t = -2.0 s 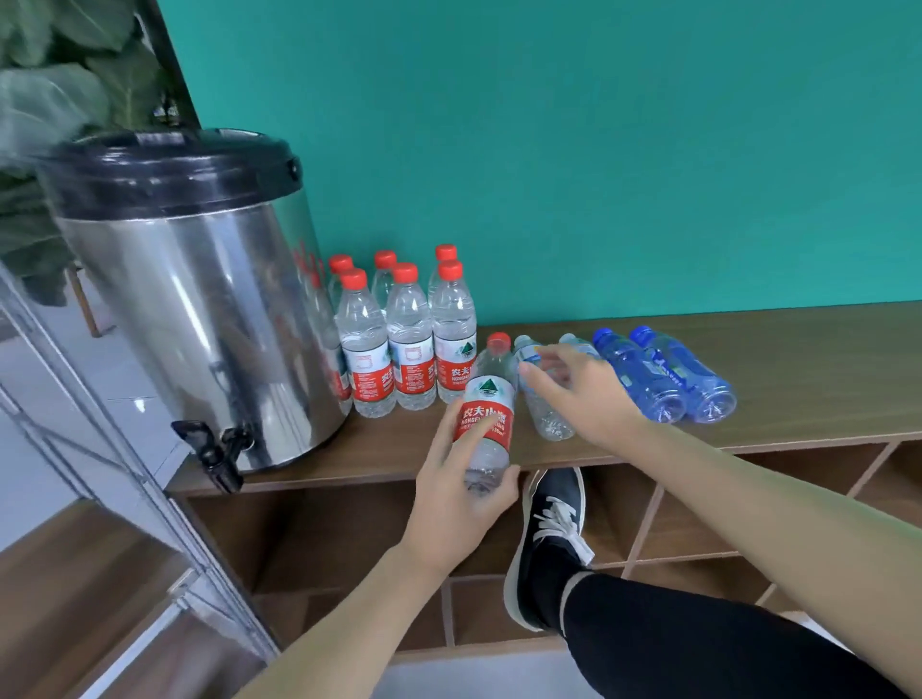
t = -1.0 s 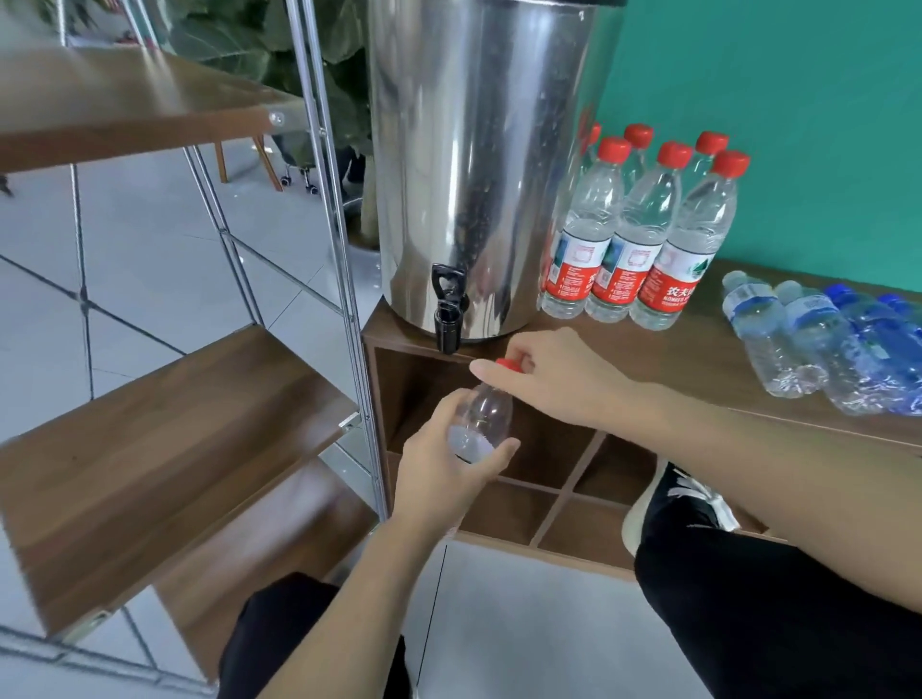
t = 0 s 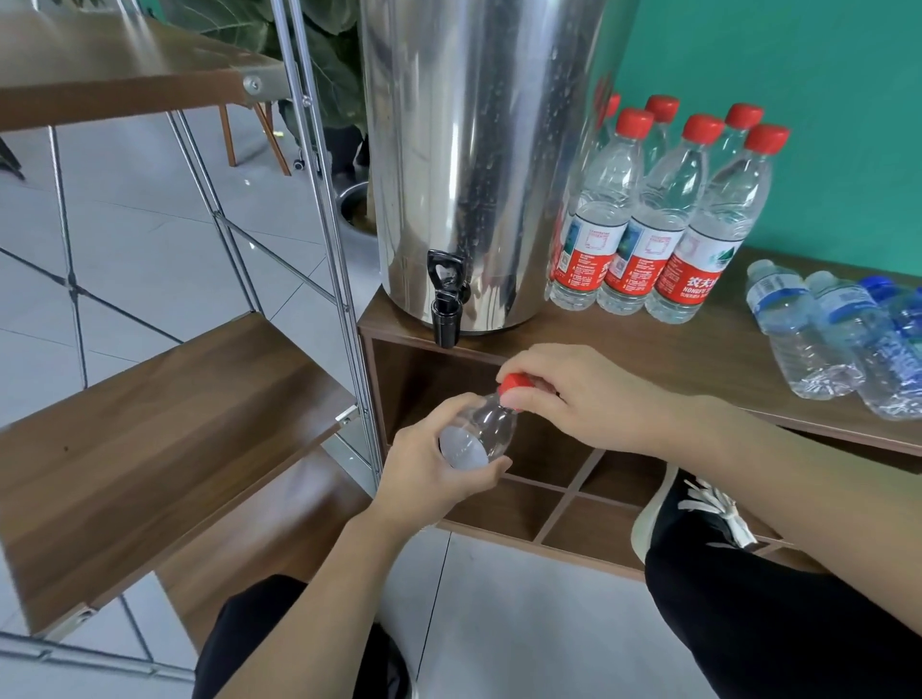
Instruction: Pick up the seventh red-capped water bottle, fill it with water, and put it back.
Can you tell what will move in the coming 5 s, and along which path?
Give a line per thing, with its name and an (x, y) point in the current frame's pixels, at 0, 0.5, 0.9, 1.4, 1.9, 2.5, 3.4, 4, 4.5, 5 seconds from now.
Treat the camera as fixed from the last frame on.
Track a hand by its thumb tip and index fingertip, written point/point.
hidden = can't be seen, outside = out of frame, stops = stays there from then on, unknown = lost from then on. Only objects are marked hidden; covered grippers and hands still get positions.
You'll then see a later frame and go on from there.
clear bottle with red label: (470, 441) (459, 443) (446, 432) (442, 413) (444, 408) stops
red bottle cap: (516, 383) (539, 352) (532, 346) stops
black dispenser tap lever: (448, 271) (448, 271) (448, 271) (454, 274) (451, 281) (442, 326) stops
left hand: (511, 461)/(489, 400) (496, 448)/(466, 400) (483, 426)/(443, 390) (481, 403)/(432, 366) (481, 395)/(433, 357) stops
right hand: (504, 393)/(497, 385) (529, 369)/(525, 339) (522, 369)/(535, 332) (454, 296)/(456, 264) (440, 271)/(452, 272) (483, 328)/(488, 307) (514, 356)/(531, 344) (522, 350)/(537, 339) stops

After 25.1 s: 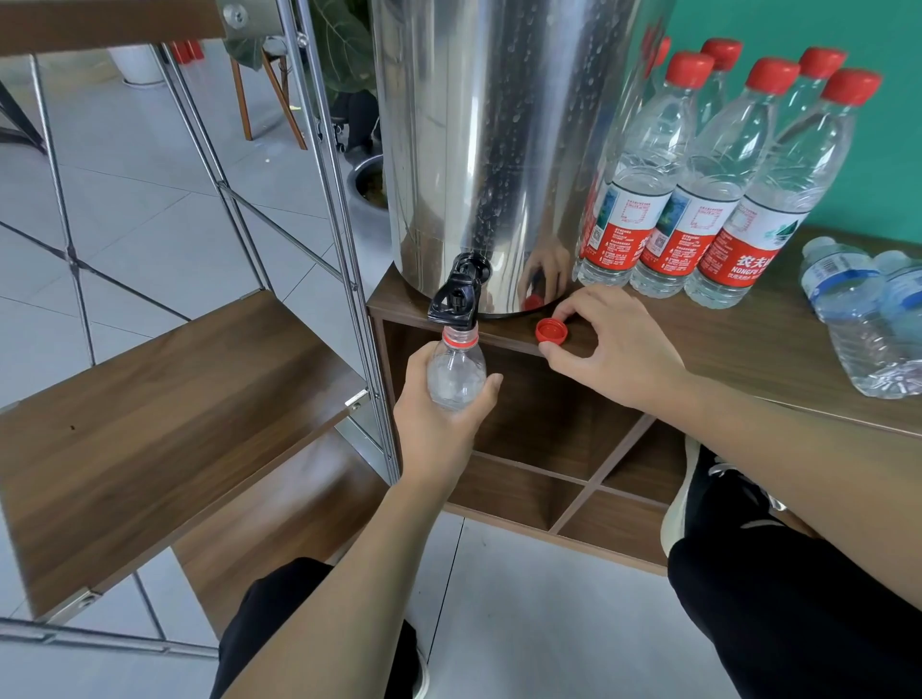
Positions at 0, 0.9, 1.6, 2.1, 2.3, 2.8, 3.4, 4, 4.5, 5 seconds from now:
right hand: (543, 343)/(554, 323) (543, 343)/(553, 323) (544, 343)/(555, 323) (543, 344)/(554, 322) (542, 343)/(554, 321) (543, 343)/(555, 322) (534, 340)/(549, 306) (456, 326)/(457, 295) stops

